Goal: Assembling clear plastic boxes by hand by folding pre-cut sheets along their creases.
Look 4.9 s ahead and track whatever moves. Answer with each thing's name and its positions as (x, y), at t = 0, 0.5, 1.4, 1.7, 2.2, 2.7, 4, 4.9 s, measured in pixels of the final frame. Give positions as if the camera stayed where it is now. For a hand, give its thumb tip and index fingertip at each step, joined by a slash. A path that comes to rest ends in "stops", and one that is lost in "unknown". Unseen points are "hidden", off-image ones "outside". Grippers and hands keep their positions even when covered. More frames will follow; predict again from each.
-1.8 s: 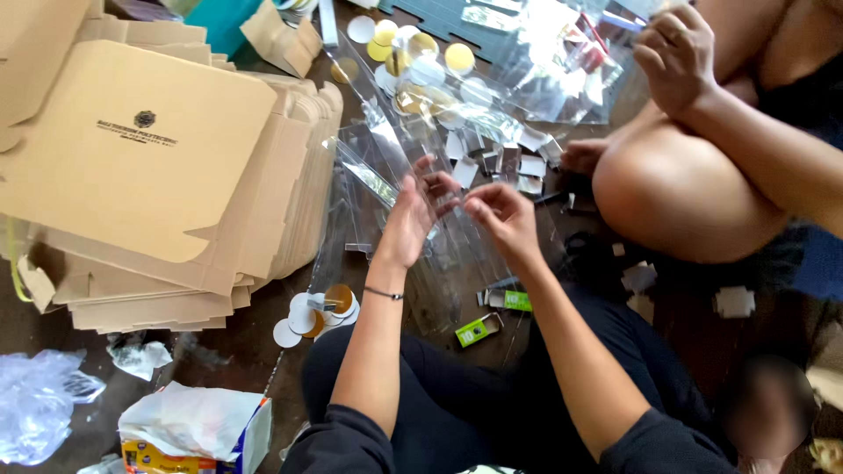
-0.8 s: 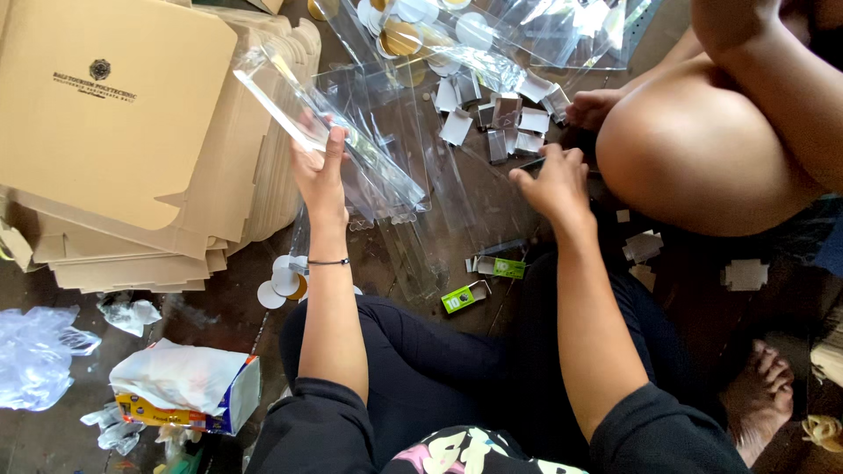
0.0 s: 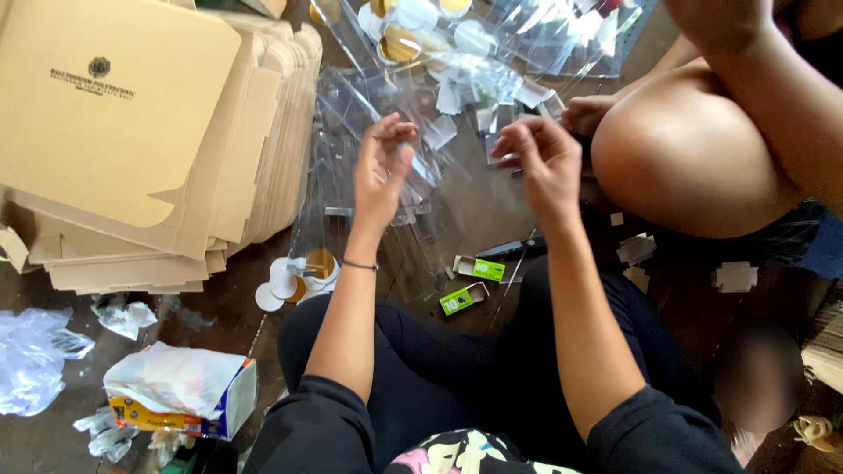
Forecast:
clear pre-creased plastic box sheet: (454, 151) (445, 161) (431, 162) (420, 157) (422, 164) (414, 165) (412, 170) (427, 175)
left hand: (411, 151)/(401, 121) (408, 153)/(413, 132) (416, 163)/(426, 149) (411, 163)/(419, 155) (410, 158)/(419, 153) (407, 158)/(414, 154) (406, 152)/(416, 153) (414, 156)/(423, 154)
right hand: (512, 127)/(503, 132) (501, 132)/(490, 130) (483, 151)/(462, 138) (456, 170)/(453, 143) (453, 169)/(454, 146) (444, 178)/(446, 157) (442, 168)/(445, 170) (461, 152)/(452, 173)

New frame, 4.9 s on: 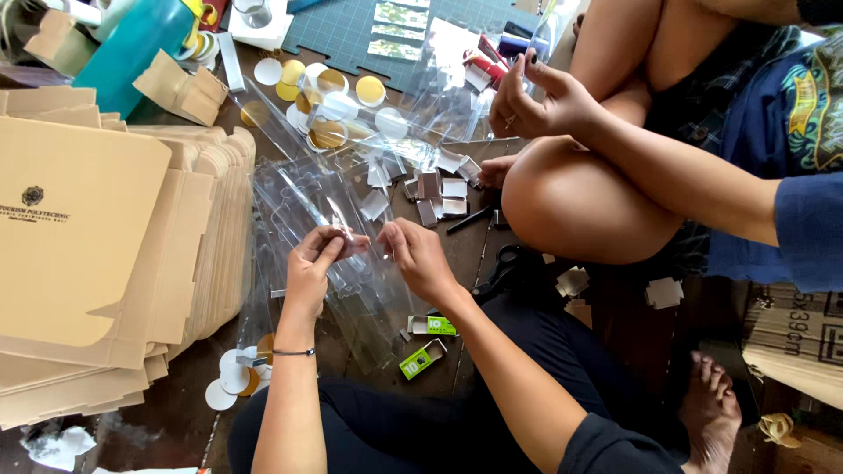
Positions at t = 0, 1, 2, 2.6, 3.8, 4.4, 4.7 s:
clear pre-creased plastic box sheet: (358, 250) (359, 256) (500, 424) (561, 458) (568, 467) (555, 456) (554, 443)
left hand: (343, 235)/(352, 232) (327, 231)/(345, 248) (458, 352)/(465, 342) (523, 405)/(523, 398) (514, 435)/(516, 424) (485, 423)/(518, 400) (514, 410)/(513, 404)
right hand: (385, 225)/(383, 245) (398, 221)/(394, 233) (497, 340)/(504, 343) (571, 396)/(573, 397) (580, 422)/(570, 408) (598, 414)/(579, 391) (595, 408)/(578, 389)

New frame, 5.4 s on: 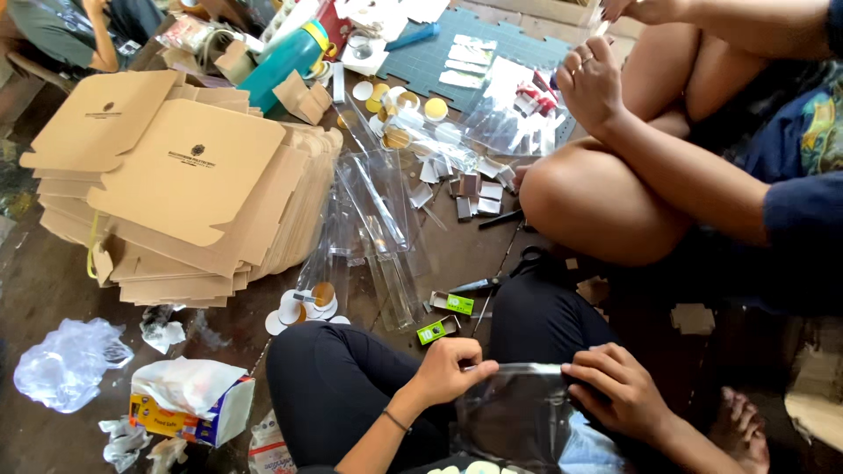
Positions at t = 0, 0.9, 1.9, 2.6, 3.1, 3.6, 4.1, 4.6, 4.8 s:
clear pre-creased plastic box sheet: (520, 415) (543, 452) (543, 453) (552, 445) (552, 439) (557, 440) (581, 317) (462, 208) (448, 200)
left hand: (499, 366)/(469, 376) (507, 414)/(473, 419) (482, 397)/(452, 400) (495, 398)/(488, 396) (495, 391)/(490, 402) (501, 385)/(494, 393) (414, 277)/(480, 269) (427, 220)/(458, 199) (422, 221)/(447, 203)
right hand: (572, 385)/(565, 366) (592, 401)/(618, 404) (599, 410)/(627, 413) (586, 404)/(591, 393) (594, 392)/(589, 364) (611, 420)/(591, 406) (626, 327)/(616, 307) (511, 265)/(521, 239) (496, 249)/(508, 216)

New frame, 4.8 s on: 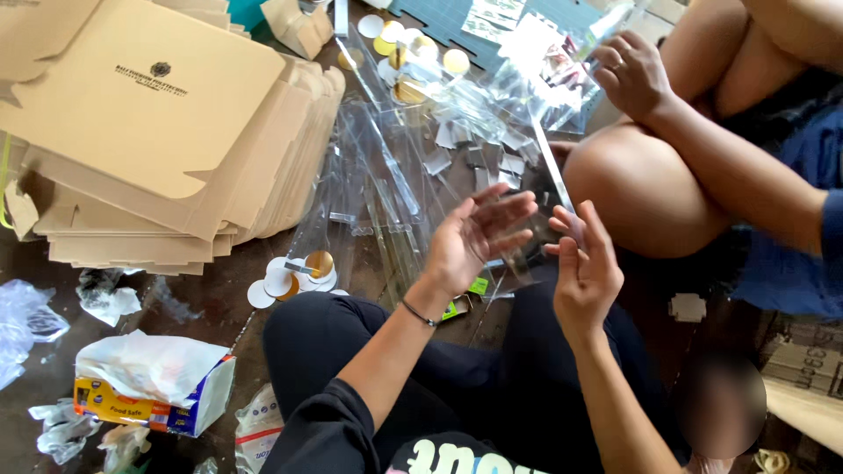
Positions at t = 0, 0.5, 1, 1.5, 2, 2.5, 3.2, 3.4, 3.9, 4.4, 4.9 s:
clear pre-creased plastic box sheet: (507, 178) (460, 167) (449, 187) (450, 195) (450, 196) (465, 197) (487, 205) (494, 205) (504, 208) (443, 186) (427, 179)
left hand: (468, 197)/(500, 180) (446, 191)/(491, 183) (468, 212)/(486, 191) (474, 219)/(487, 210) (484, 216)/(488, 213) (513, 235)/(510, 223) (516, 245)/(512, 234) (518, 247)/(513, 236) (526, 262)/(518, 255) (469, 208)/(470, 208) (448, 201)/(444, 197)
right hand: (562, 239)/(584, 204) (498, 262)/(493, 229) (486, 283)/(518, 240) (502, 249)/(513, 241) (513, 247)/(519, 254) (500, 197)/(509, 193) (524, 170)/(534, 195) (532, 170)/(538, 205) (554, 175)/(556, 211) (488, 209)/(498, 220) (476, 214)/(485, 227)

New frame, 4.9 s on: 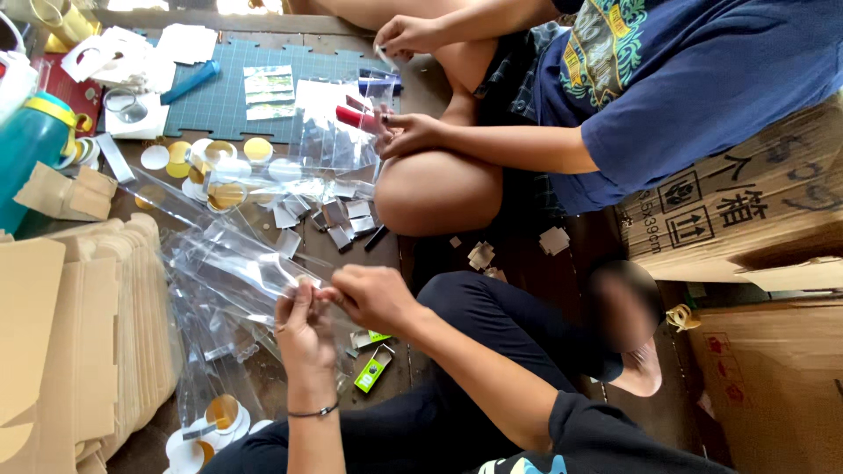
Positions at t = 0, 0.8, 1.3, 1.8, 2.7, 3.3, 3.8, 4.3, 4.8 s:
clear pre-creased plastic box sheet: (270, 280) (263, 290) (258, 297) (246, 282) (261, 282) (246, 299) (200, 320) (194, 332) (196, 320)
left hand: (308, 283)/(302, 282) (286, 286)/(287, 284) (264, 286)/(272, 280) (250, 292)/(258, 291) (261, 294)/(278, 279) (269, 296)/(281, 274) (219, 324)/(236, 303) (230, 339)/(228, 316) (252, 316)/(239, 301)
right hand: (329, 289)/(346, 293) (319, 300)/(349, 306) (320, 304)/(353, 317) (332, 283)/(333, 285) (328, 286)/(330, 263) (332, 291)/(298, 295) (316, 339)/(281, 315) (299, 333)/(287, 306) (301, 318)/(300, 311)

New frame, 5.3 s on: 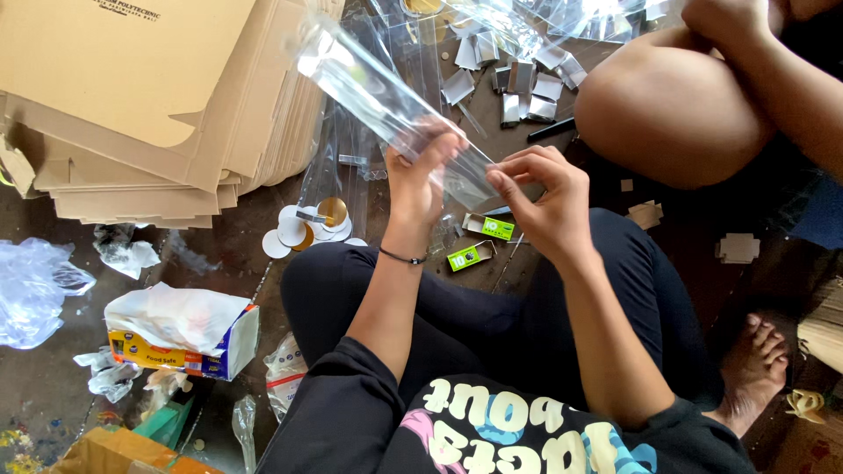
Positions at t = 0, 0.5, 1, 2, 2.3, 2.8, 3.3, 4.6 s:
clear pre-creased plastic box sheet: (395, 116) (422, 122) (438, 136) (431, 163) (447, 164) (445, 165) (459, 166) (461, 164)
left hand: (452, 139)/(443, 124) (458, 132)/(451, 107) (481, 146)/(466, 138) (462, 145)/(452, 134) (468, 149)/(457, 130) (471, 154)/(457, 142) (480, 155)/(472, 139) (441, 133)/(484, 121)
right hand: (488, 172)/(491, 169) (486, 177)/(503, 199) (489, 173)/(495, 190) (662, 345)/(690, 381) (526, 366)/(503, 362) outside/(754, 319) (751, 331)/(712, 265) (453, 231)/(503, 158)

